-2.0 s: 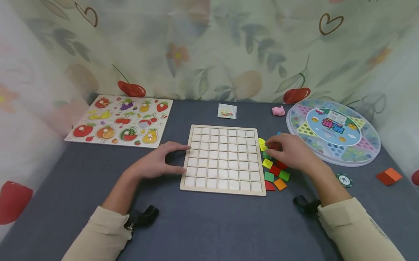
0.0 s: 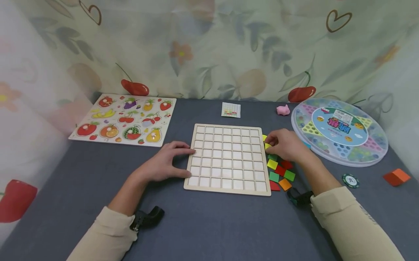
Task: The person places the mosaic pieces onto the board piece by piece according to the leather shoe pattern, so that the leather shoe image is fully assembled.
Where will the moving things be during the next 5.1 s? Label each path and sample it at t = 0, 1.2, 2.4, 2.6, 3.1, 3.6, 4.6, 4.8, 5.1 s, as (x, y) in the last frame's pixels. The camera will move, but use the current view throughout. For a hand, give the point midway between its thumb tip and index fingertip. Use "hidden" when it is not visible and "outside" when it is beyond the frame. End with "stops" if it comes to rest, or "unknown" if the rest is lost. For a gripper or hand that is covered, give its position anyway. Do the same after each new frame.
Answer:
yellow quarter-circle tile: (267, 146) (219, 150) (207, 154) stops
yellow quarter-circle tile: (264, 138) (264, 138) (264, 138) (264, 138) (265, 138) (265, 137) (240, 146) (232, 151) (226, 154)
right hand: (263, 147) (218, 147) (209, 153) (216, 151) (250, 139) (262, 136) (239, 142) (231, 148) (227, 152)

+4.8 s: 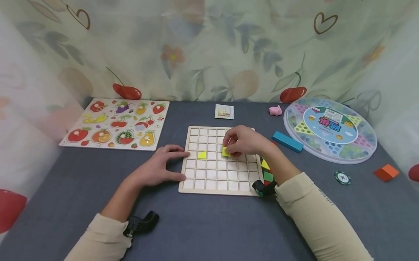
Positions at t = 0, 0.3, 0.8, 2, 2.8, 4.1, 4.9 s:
yellow square tile: (265, 165) hidden hidden (265, 164) (266, 166) (214, 163) (211, 164)
right hand: (225, 149) (221, 154) (220, 154) (259, 162) (262, 165) (213, 159) (213, 160)

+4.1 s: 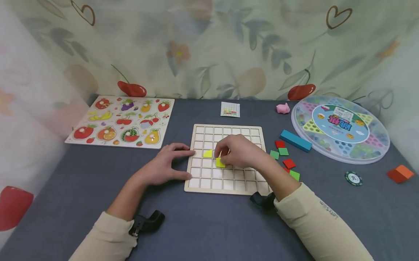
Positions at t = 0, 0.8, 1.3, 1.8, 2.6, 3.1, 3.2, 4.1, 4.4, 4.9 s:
orange square tile: (289, 184) (289, 184) (289, 184) (288, 183) (262, 157) (211, 158) (208, 159) (206, 163) stops
right hand: (220, 158) (219, 159) (258, 171) (282, 183) (256, 158) (212, 156) (208, 157) (207, 161) (225, 158) (259, 159)

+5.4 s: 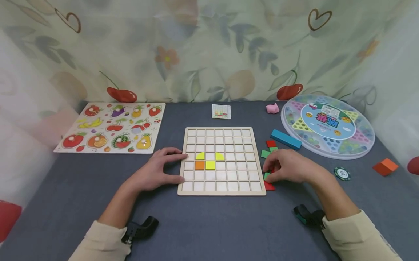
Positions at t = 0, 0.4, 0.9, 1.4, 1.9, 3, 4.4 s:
green square tile: (267, 176) (267, 176) (218, 167) (198, 175) stops
right hand: (263, 174) (259, 169) (216, 164) (196, 171) (197, 172) (221, 167) (271, 170)

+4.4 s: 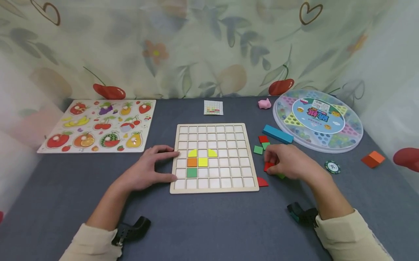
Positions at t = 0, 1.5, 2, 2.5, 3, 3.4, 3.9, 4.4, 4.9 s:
red square tile: (268, 167) (202, 172) stops
red square tile: (273, 158) (273, 158) (273, 158) (273, 158) (272, 157) (272, 156) (271, 156) (257, 150) (227, 157)
right hand: (263, 166) (202, 168) (201, 170) (218, 168) (255, 162) (269, 156) (267, 155) (254, 147) (225, 155)

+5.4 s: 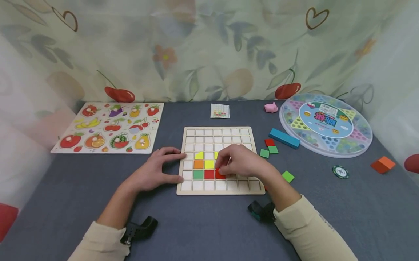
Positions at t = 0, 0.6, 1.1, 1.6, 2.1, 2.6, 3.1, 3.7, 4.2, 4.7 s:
red square tile: (270, 143) (270, 143) (270, 142) (270, 142) (270, 141) (267, 149) (244, 164) (239, 173) (268, 171) (268, 170)
right hand: (219, 170) (217, 171) (238, 160) (263, 146) (265, 142) (262, 145) (238, 159) (234, 168) (262, 167) (277, 170)

